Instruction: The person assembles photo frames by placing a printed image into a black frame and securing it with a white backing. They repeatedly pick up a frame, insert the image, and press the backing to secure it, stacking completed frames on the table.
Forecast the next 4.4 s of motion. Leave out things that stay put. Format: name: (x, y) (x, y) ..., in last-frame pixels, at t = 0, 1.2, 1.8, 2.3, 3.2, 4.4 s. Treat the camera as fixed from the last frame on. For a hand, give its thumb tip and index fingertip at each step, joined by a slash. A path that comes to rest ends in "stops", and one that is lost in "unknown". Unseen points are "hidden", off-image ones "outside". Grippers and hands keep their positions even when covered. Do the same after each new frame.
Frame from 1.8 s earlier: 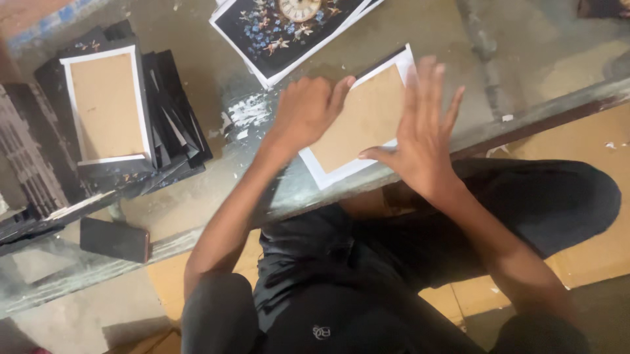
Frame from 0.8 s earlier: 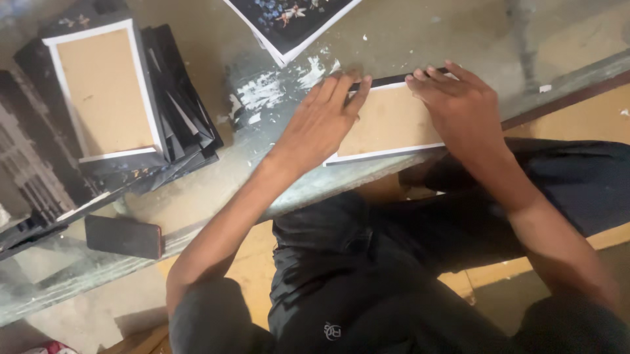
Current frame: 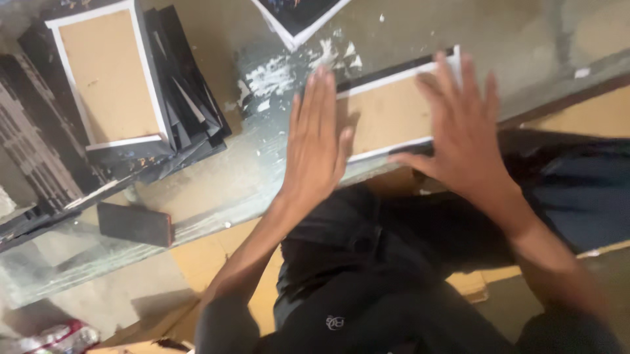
tan board wrapped in black clock print: (392, 108) (400, 129) (413, 123) (407, 129) (396, 132) (464, 78)
left hand: (348, 123)/(327, 75) (364, 65)/(377, 85) (384, 66)/(391, 56) (392, 95)/(409, 67) (494, 13)/outside (405, 134)/(411, 122)
right hand: (393, 152)/(428, 73) (466, 61)/(441, 73) (448, 74)/(451, 52) (412, 116)/(421, 55) (399, 114)/(511, 43) (534, 50)/(519, 50)

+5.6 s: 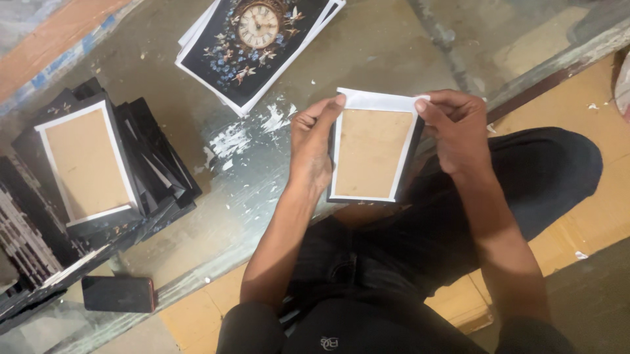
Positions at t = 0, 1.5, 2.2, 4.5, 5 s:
tan board wrapped in black clock print: (374, 148) (356, 164) (359, 160) hidden outside
left hand: (341, 100)/(352, 100) (324, 88)/(319, 78) (421, 76)/(431, 50) unknown
right hand: (420, 104)/(417, 100) (365, 162)/(361, 123) (369, 149)/(445, 85) (320, 114)/(317, 86) (326, 89)/(335, 45)

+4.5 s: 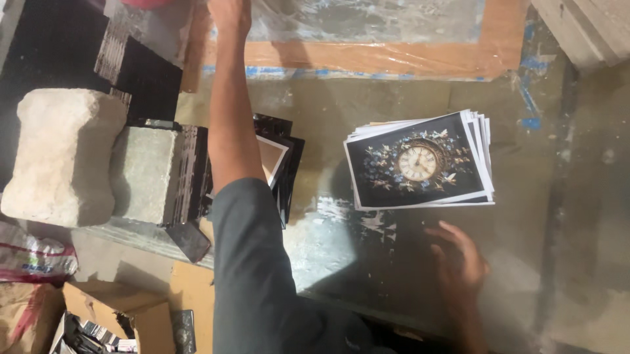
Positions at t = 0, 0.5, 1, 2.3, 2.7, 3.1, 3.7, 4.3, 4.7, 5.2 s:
tan board wrapped in black clock print: hidden (351, 8) (462, 322) (433, 296) (423, 307) (409, 305) (314, 217) stops
right hand: (433, 243)/(446, 223) (456, 238)/(485, 216) (452, 281)/(464, 245) (415, 283)/(438, 260) (410, 276)/(493, 281) (388, 291)/(469, 278) (431, 280)/(460, 269) (439, 274)/(466, 253) (455, 266)/(482, 250) (457, 263)/(483, 246)

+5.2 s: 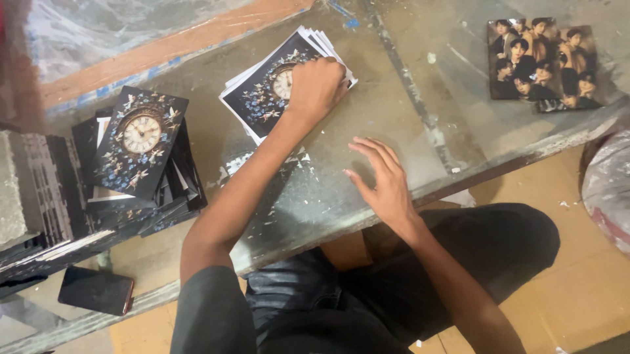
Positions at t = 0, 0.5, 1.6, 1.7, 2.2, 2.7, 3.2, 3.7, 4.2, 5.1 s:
tan board wrapped in black clock print: (282, 87) (283, 83) (337, 86) (349, 149) (347, 227) (359, 194) (373, 185) (395, 185) (394, 191) (383, 191)
left hand: (343, 84)/(333, 83) (342, 79)/(339, 81) (264, 79)/(292, 78) (274, 112)/(305, 108) (326, 230)/(356, 211) (335, 206)/(345, 181) (312, 208)/(313, 182) (350, 192)/(325, 156) (402, 169)/(388, 154) (358, 139)/(352, 165)
right hand: (349, 172)/(353, 144) (349, 170)/(353, 143) (371, 163)/(408, 116) (384, 167)/(387, 134) (375, 225)/(371, 203) (376, 197)/(370, 182) (371, 212)/(397, 168) (388, 206)/(445, 168) (378, 217)/(444, 166) (406, 218)/(405, 206)

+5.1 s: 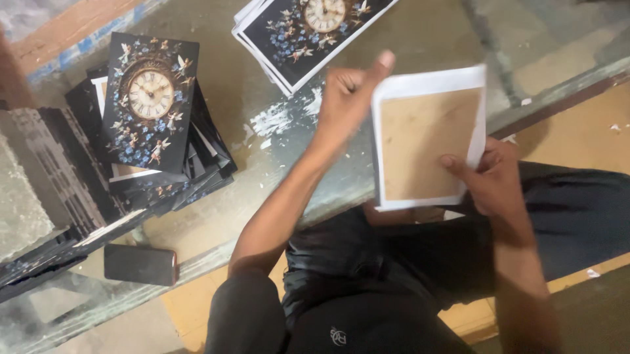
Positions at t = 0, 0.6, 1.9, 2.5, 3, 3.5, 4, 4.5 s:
tan board wrapped in black clock print: (429, 140) (381, 148) (378, 152) (407, 157) (399, 162) (389, 160) (384, 161) (380, 162)
left hand: (390, 68)/(380, 101) (347, 136)/(374, 115) (394, 111)/(369, 99) (392, 114)/(404, 124) (377, 107)/(388, 115) (371, 117)/(378, 105) (376, 145)/(379, 124) (408, 89)/(430, 64)
right hand: (443, 161)/(441, 148) (429, 120)/(430, 114) (392, 175)/(454, 101) (470, 114)/(444, 120) (440, 116)/(427, 127) (418, 132)/(415, 104) (402, 150)/(408, 111) (391, 152)/(394, 126)

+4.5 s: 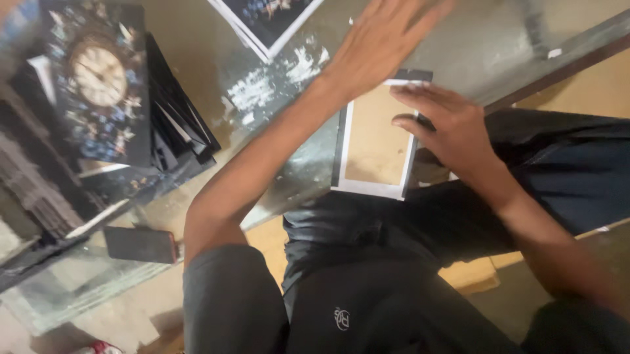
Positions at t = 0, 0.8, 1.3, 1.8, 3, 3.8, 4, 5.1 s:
tan board wrapped in black clock print: (380, 136) (377, 125) (447, 77) (461, 80) (409, 129) (388, 132) (382, 137) (381, 116)
left hand: (416, 39)/(445, 2) (422, 35)/(412, 23) (358, 72)/(375, 36) (394, 106)/(379, 107) (368, 100)/(378, 81) (370, 116)/(389, 93) (378, 95)/(388, 76) (434, 28)/(419, 3)
right hand: (393, 124)/(397, 91) (378, 153)/(438, 53) (475, 85)/(529, 44) (486, 73)/(486, 62) (438, 90)/(435, 64) (405, 129)/(413, 78) (392, 141)/(392, 92) (380, 162)/(432, 70)

